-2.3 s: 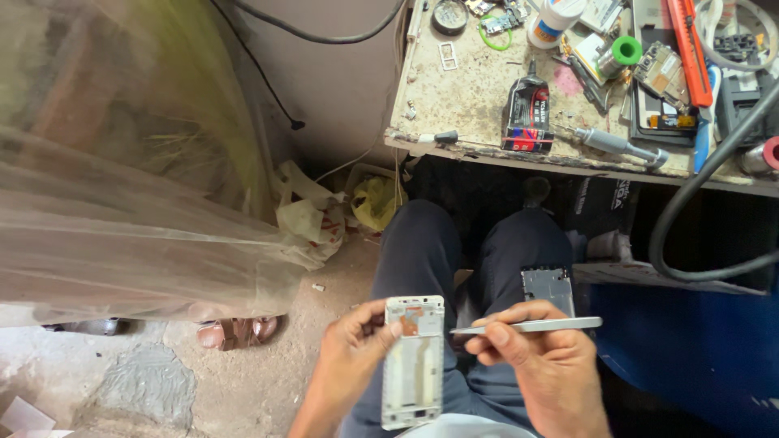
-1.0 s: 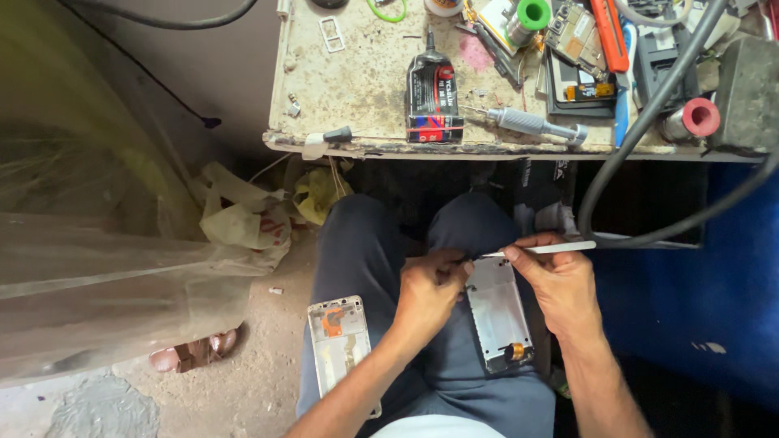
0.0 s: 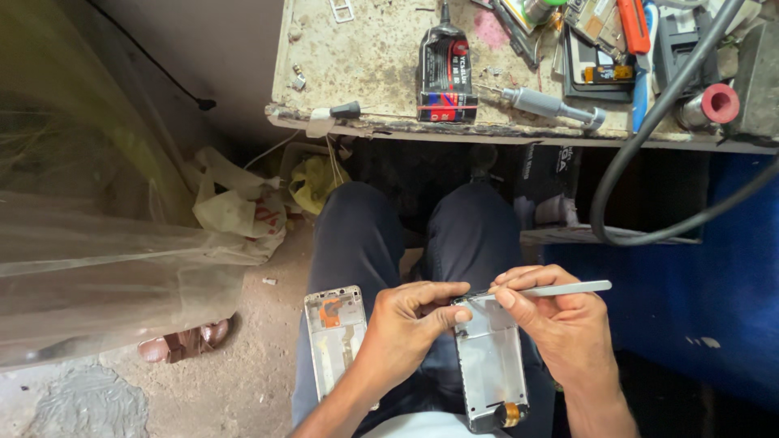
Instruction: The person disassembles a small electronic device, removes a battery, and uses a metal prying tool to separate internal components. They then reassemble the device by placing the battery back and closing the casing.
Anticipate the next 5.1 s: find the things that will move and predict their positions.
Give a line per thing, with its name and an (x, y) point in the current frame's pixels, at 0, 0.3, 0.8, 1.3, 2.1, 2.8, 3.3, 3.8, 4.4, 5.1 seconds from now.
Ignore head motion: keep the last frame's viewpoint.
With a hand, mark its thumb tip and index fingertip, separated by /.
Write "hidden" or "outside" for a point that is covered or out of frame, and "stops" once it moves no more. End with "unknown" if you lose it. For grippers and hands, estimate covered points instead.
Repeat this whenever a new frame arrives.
phone display assembly with metal back: (491, 363) (490, 368) (489, 373) (486, 370) (484, 370) (481, 366) (475, 364) (465, 370) (453, 379) (447, 380)
metal tweezers: (544, 291) (540, 298) (538, 303) (544, 309) (534, 315) (595, 297) (514, 286) (508, 297) (542, 327) (507, 359)
left hand: (467, 314)/(467, 289) (464, 320)/(465, 298) (460, 313)/(464, 309) (451, 306)/(458, 304) (448, 305)/(458, 302) (432, 297)/(443, 292) (433, 299)/(441, 294) (446, 309)/(446, 287) (436, 315)/(445, 300) (432, 318)/(440, 302)
right hand: (506, 299)/(509, 287) (502, 306)/(505, 295) (499, 315)/(500, 301) (505, 318)/(506, 303) (491, 320)/(493, 304) (575, 288)/(562, 289) (498, 295)/(486, 292) (480, 310)/(470, 300) (563, 303)/(515, 318) (483, 356)/(487, 343)

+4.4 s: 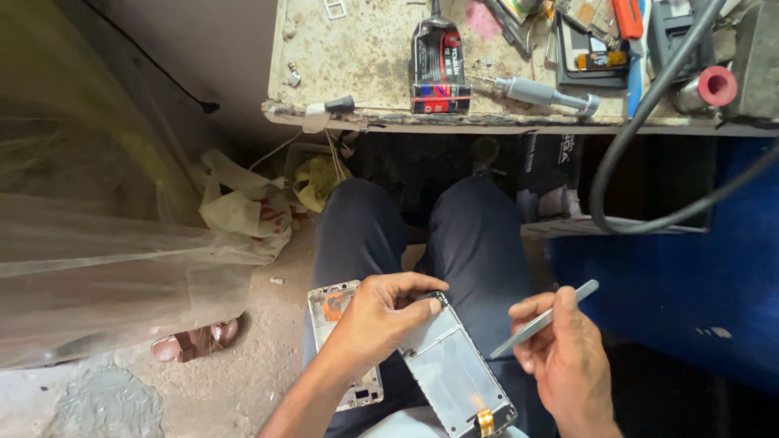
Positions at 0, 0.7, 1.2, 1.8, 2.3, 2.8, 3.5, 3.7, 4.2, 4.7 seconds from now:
phone display assembly with metal back: (453, 367) (448, 370) (448, 371) (447, 371) (450, 370) (455, 368) (466, 291) (442, 288) (502, 298) (485, 280)
metal tweezers: (544, 319) (509, 351) (507, 356) (509, 355) (519, 346) (532, 325) (544, 283) (532, 253) (612, 225) (637, 210)
left hand: (437, 307)/(447, 293) (434, 310)/(442, 295) (435, 312)/(443, 296) (436, 312)/(444, 296) (435, 311)/(443, 296) (438, 314)/(444, 298) (444, 308)/(433, 247) (437, 312)/(426, 254) (494, 303)/(491, 270) (479, 289)/(447, 279)
right hand: (564, 294)/(517, 310) (485, 348)/(489, 335) (479, 347)/(487, 337) (484, 348)/(491, 338) (498, 340)/(502, 334) (528, 316)/(499, 323) (498, 298)/(494, 284) (505, 267)/(503, 253) (596, 235)/(583, 215) (615, 221)/(600, 206)

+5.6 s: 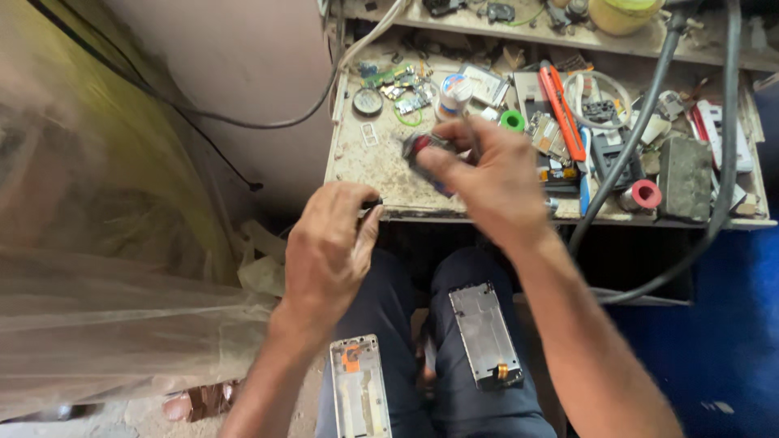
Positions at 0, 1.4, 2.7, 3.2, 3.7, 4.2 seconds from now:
metal tweezers: (471, 136) (511, 320) (506, 324) (633, 179) (556, 129) (607, 74)
black and red glue tube: (431, 162) (473, 339) (470, 342) (366, 203) (373, 184) (373, 165)
small dark glue cap: (371, 203) (403, 318) (421, 328) (330, 156) (349, 139) (349, 121)
phone motherboard: (547, 134) (547, 134) (547, 134) (547, 134) (532, 139) (566, 75)
left hand: (380, 209)/(372, 191) (402, 317)/(414, 310) (428, 335)/(433, 318) (362, 177)/(321, 130) (376, 164)/(339, 109) (473, 356)/(447, 334)
right hand: (423, 157)/(437, 130) (471, 338)/(467, 324) (464, 341)/(461, 329) (595, 175)/(609, 165) (534, 163)/(553, 110) (562, 101)/(601, 30)

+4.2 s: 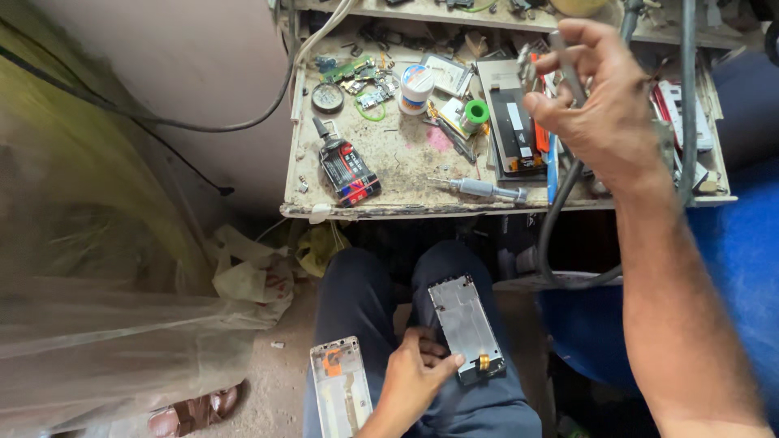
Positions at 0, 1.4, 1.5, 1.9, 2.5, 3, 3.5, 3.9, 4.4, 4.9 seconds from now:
phone display assembly with metal back: (466, 328) (446, 373) (446, 373) (444, 374) (443, 376) (441, 400) (442, 406) (440, 403) (441, 389) (444, 392)
metal tweezers: (568, 68) (462, 324) (461, 325) (457, 329) (458, 330) (475, 340) (473, 335) (467, 331) (472, 340) (476, 331)
phone motherboard: (528, 71) (440, 328) (440, 328) (437, 330) (436, 333) (437, 355) (439, 364) (437, 362) (435, 351) (437, 344)
left hand: (461, 357)/(434, 336) (435, 386)/(433, 364) (434, 386)/(433, 365) (433, 385)/(431, 366) (433, 388)/(432, 366) (421, 375)/(426, 359) (422, 369)/(431, 368) (431, 373)/(431, 367) (426, 364)/(426, 355) (425, 370)/(431, 362)
right hand: (527, 98)/(559, 24) (443, 347)/(447, 285) (442, 348)/(444, 287) (444, 348)/(440, 288) (447, 355)/(444, 291) (451, 363)/(446, 332) (452, 349)/(448, 349) (451, 352)/(444, 350) (447, 359)/(436, 347) (450, 352)/(439, 341)

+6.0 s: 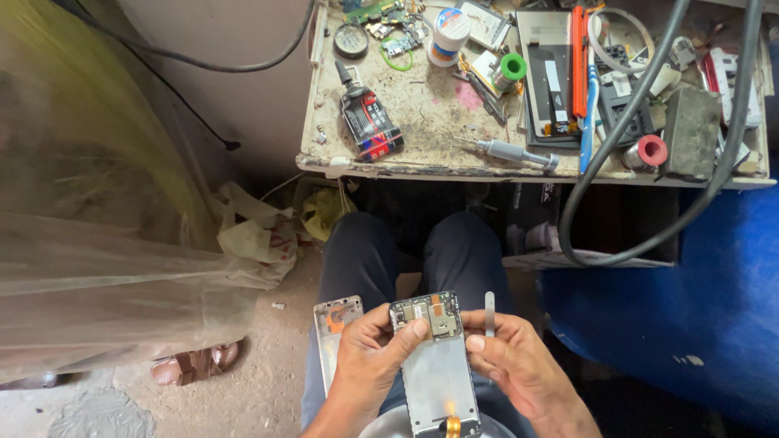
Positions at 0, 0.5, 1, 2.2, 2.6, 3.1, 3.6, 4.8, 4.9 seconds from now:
phone display assembly with metal back: (435, 366) (434, 369) (433, 374) (434, 379) stops
phone motherboard: (426, 318) (424, 320) (424, 326) (439, 335) (441, 333) (440, 334) (441, 335) (428, 336) (427, 336)
left hand: (422, 325)/(432, 314) (419, 329)/(428, 319) (422, 337)/(428, 327) (445, 339)/(443, 326) (443, 339)/(444, 326) (444, 339)/(445, 325) (446, 342)/(444, 326) (442, 334)/(438, 280) (441, 332)/(436, 279)
right hand: (472, 340)/(450, 325) (467, 340)/(446, 327) (467, 339)/(447, 328) (461, 343)/(444, 336) (461, 339)/(446, 334) (460, 342)/(445, 334) (460, 338)/(445, 336) stops

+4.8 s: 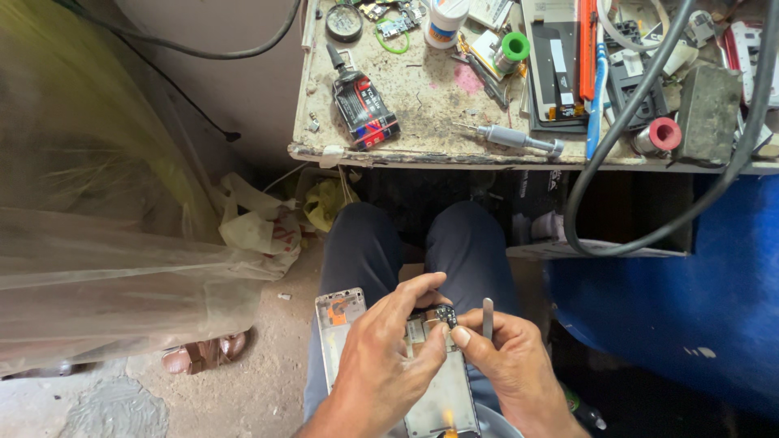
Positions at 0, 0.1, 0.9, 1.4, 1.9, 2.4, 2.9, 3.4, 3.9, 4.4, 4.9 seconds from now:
metal tweezers: (487, 324) (486, 323) (487, 335) (485, 338) (482, 340) stops
left hand: (443, 329)/(439, 274) (442, 328)/(437, 273) (454, 340)/(435, 274) (436, 339)/(432, 280) (439, 342)/(430, 272) (439, 341)/(428, 267) (443, 341)/(430, 274) (429, 344)/(423, 269) (427, 345)/(422, 273) (434, 347)/(423, 265) (436, 342)/(419, 264)
right hand: (458, 331)/(448, 332) (456, 332)/(448, 332) (448, 343)/(442, 338) (447, 347)/(442, 337) (444, 349)/(436, 340) (444, 346)/(438, 338) (447, 349)/(440, 338) stops

